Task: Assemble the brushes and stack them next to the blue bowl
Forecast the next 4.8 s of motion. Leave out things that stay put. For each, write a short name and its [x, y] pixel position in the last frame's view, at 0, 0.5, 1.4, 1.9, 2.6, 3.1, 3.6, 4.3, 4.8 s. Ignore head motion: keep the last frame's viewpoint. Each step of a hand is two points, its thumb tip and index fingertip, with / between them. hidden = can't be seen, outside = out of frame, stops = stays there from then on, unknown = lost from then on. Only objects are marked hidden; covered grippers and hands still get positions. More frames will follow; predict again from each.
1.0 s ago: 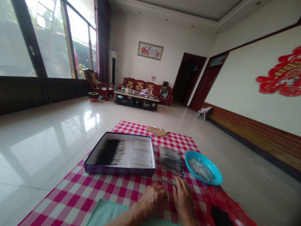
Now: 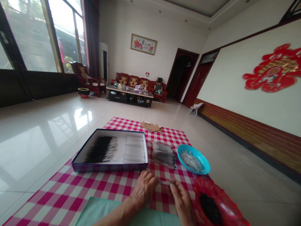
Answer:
clear pen barrel: [159, 182] [156, 184] [154, 185] [153, 185] [153, 185] [153, 185] [152, 184] [149, 183] [148, 184]
small black pen end cap: hidden hidden hidden hidden hidden hidden [167, 185] [174, 181] hidden
left hand: [156, 182]/[158, 184] [159, 186]/[158, 188] [160, 186]/[156, 189] stops
right hand: [171, 185]/[170, 180] [167, 184]/[165, 189] [167, 185]/[164, 186] [166, 184]/[164, 183] [167, 184]/[163, 185] [167, 183]/[163, 185] [170, 185]/[167, 182] [175, 183]/[174, 180] [212, 195]/[210, 192]

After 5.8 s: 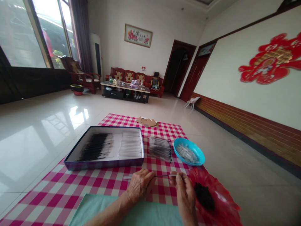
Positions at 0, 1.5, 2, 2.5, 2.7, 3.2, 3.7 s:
clear pen barrel: [140, 178] [140, 179] [78, 145] [82, 144] [108, 161] [153, 177] [154, 182]
thin black pen refill: [163, 176] [161, 180] [97, 141] hidden hidden hidden hidden
left hand: [155, 179]/[156, 178] [155, 182]/[150, 183] [98, 145]/[97, 149] [100, 146]/[100, 148] [125, 167]/[129, 166] [144, 164]/[144, 164] [151, 181]/[151, 183]

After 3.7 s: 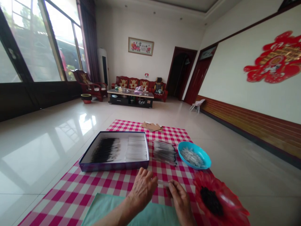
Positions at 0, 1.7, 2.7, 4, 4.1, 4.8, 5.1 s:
clear pen barrel: [159, 183] [164, 183] [158, 181] [160, 181] [160, 180] [134, 152] [137, 154]
left hand: [157, 183]/[156, 185] [166, 184]/[166, 189] [162, 178]/[160, 183] [162, 177]/[160, 183] [162, 177]/[159, 182] [138, 153]/[139, 152] [138, 158]/[140, 156]

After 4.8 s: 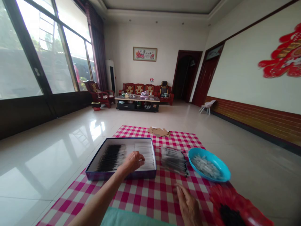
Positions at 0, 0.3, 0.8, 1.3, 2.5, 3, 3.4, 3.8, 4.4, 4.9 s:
clear pen barrel: hidden hidden hidden [167, 185] [164, 185] [164, 188] [162, 189] stops
left hand: [144, 161]/[145, 160] [144, 166]/[146, 164] [162, 179]/[162, 182] [170, 214]/[169, 218] [180, 204]/[183, 203] [170, 190]/[171, 193] [170, 189]/[171, 193] [171, 188]/[170, 192] stops
right hand: [178, 188]/[175, 185] [178, 189]/[175, 185] [177, 182]/[174, 173] [175, 187]/[172, 181] [181, 187]/[180, 187] [178, 187]/[176, 187] [177, 186]/[176, 186] [177, 186]/[175, 184] [176, 186]/[173, 185] [176, 189]/[174, 183]

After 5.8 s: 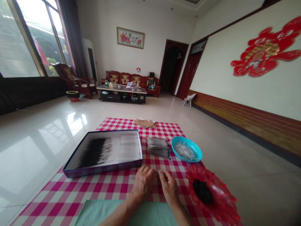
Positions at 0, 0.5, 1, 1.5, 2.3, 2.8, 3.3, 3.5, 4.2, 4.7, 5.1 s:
clear pen barrel: [145, 175] [146, 173] [145, 174] [145, 174] [146, 177] [142, 177] [140, 178] [138, 178] [129, 177] [81, 144] [82, 141]
small black pen end cap: hidden hidden [159, 170] [174, 168] hidden hidden hidden hidden hidden hidden hidden
thin black pen refill: hidden hidden hidden hidden hidden [165, 173] [159, 172] [161, 172] [153, 173] hidden hidden
left hand: [154, 173]/[155, 177] [154, 174]/[156, 177] [154, 174]/[156, 177] [154, 174]/[155, 176] [156, 176]/[158, 177] [157, 177]/[159, 175] [155, 176]/[158, 175] [153, 174]/[155, 171] [145, 174]/[145, 178] [99, 143]/[98, 144] [101, 141]/[100, 137]
right hand: [160, 171]/[158, 171] [160, 172]/[158, 172] [160, 172]/[158, 172] [175, 172]/[173, 167] [163, 175]/[159, 172] [178, 170]/[175, 170] [164, 175]/[160, 170] [170, 174]/[165, 171] [161, 178]/[163, 166] [158, 178]/[157, 169] [158, 178]/[157, 170]

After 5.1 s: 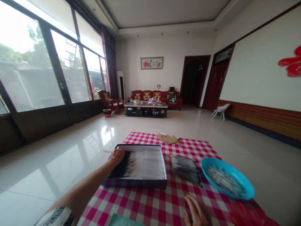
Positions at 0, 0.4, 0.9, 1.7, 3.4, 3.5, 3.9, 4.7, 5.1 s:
clear pen barrel: [113, 152] [127, 159] [170, 202] [179, 203] [182, 208] [183, 213] [182, 205] [182, 206] [183, 212]
left hand: [127, 154]/[126, 150] [140, 160]/[143, 160] [165, 181]/[163, 176] [175, 202]/[177, 204] [187, 208]/[183, 216] [187, 211]/[183, 218] [184, 205]/[183, 210] [185, 207]/[185, 213] [187, 210]/[184, 220]
right hand: [186, 209]/[184, 197] [186, 208]/[185, 198] [186, 208]/[178, 210] [190, 204]/[188, 199] unknown

